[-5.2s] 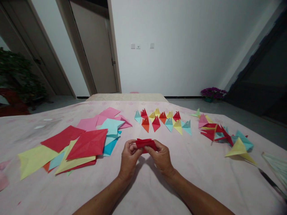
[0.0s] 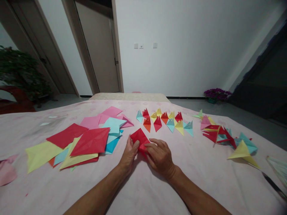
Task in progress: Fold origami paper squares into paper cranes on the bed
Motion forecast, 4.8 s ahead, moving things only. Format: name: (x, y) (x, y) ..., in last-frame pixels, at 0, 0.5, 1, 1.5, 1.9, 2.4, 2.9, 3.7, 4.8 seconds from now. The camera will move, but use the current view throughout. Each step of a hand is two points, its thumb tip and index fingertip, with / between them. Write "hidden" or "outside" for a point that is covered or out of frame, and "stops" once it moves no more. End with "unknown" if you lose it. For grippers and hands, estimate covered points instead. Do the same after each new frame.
partly folded red origami paper: (141, 141) (140, 141) (140, 145) (142, 149) (142, 148) (143, 152) (143, 153) (151, 145) (145, 139)
left hand: (140, 140)/(138, 133) (134, 143)/(136, 137) (138, 146)/(141, 139) (139, 155)/(144, 145) (145, 153)/(148, 146) (138, 155)/(146, 151) (139, 155)/(147, 148) (147, 149)/(145, 142) (141, 142)/(141, 141)
right hand: (148, 152)/(144, 150) (155, 153)/(145, 144) (154, 150)/(148, 149) (150, 152)/(146, 152) (150, 149)/(146, 148) (152, 152)/(146, 151) (151, 148)/(145, 143) (154, 140)/(154, 140) (154, 137)/(154, 137)

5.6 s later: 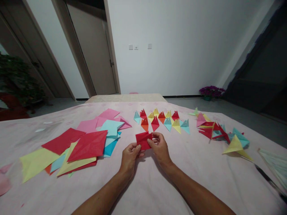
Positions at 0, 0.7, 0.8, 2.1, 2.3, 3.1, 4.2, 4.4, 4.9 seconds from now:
partly folded red origami paper: (144, 140) (141, 147) (140, 147) (126, 145) (124, 143) (123, 139) stops
left hand: (142, 145)/(141, 145) (139, 142)/(141, 142) (138, 142)/(140, 142) (126, 147)/(128, 143) (124, 145)/(124, 142) (122, 142)/(122, 140) stops
right hand: (148, 139)/(152, 135) (144, 144)/(144, 143) (144, 144)/(144, 148) (131, 139)/(131, 142) (132, 140)/(132, 137) (130, 142)/(129, 136) (129, 146)/(126, 140) (129, 146)/(126, 143) (131, 144)/(128, 142)

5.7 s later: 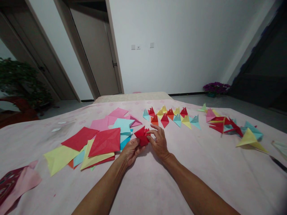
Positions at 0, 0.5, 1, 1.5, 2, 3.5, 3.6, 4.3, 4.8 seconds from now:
left hand: (142, 138)/(143, 137) (141, 138)/(141, 136) (142, 139)/(141, 136) (143, 139)/(142, 136) (144, 140)/(143, 137) (138, 137)/(130, 135) (138, 137)/(130, 134) (139, 137)/(134, 137) (139, 137)/(137, 136)
right hand: (148, 135)/(148, 133) (147, 139)/(146, 137) (146, 138)/(145, 139) (147, 135)/(147, 135) (146, 136)/(146, 138) (143, 141)/(143, 132) (142, 140)/(144, 130) stops

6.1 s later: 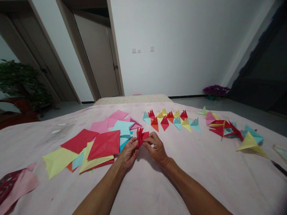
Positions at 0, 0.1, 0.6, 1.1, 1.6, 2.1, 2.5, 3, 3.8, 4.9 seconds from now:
left hand: (139, 141)/(137, 138) (139, 141)/(137, 138) (140, 142)/(138, 138) (140, 142)/(138, 139) (140, 142)/(137, 139) (141, 142)/(140, 137) (142, 142)/(140, 137) (143, 142)/(141, 137) (145, 146)/(142, 138) (137, 138)/(137, 138)
right hand: (143, 143)/(142, 142) (144, 143)/(142, 142) (145, 140)/(145, 141) (145, 140)/(146, 139) (142, 143)/(143, 142) (145, 143)/(143, 142) (143, 142)/(145, 137) (145, 138)/(144, 141) (148, 139)/(143, 137) (146, 143)/(143, 137)

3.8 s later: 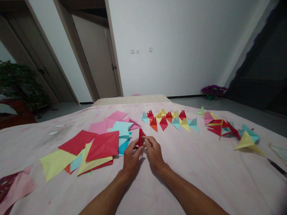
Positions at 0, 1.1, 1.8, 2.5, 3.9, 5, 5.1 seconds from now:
left hand: (144, 147)/(141, 139) (136, 139)/(135, 139) (137, 140)/(138, 140) (137, 140)/(139, 140) (139, 141)/(141, 141) (136, 142)/(136, 142) (137, 142)/(136, 142)
right hand: (146, 139)/(142, 138) (144, 143)/(142, 137) (142, 146)/(143, 134) (142, 146)/(144, 135) (144, 141)/(147, 140) (144, 144)/(139, 142) (144, 144)/(139, 142)

